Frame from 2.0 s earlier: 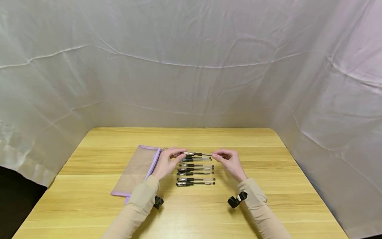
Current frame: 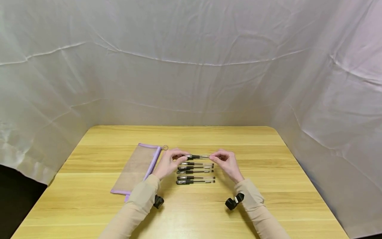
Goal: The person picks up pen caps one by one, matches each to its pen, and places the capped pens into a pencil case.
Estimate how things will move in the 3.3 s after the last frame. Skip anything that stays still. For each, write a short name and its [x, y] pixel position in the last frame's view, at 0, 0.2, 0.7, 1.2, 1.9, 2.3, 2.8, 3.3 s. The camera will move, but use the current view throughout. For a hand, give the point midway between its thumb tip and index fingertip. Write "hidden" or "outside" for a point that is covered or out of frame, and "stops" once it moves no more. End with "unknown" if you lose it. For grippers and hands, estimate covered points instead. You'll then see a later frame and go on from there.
left hand: [190, 157] [190, 154] [187, 153] [185, 153] [184, 153] [183, 156] [184, 153] [183, 152]

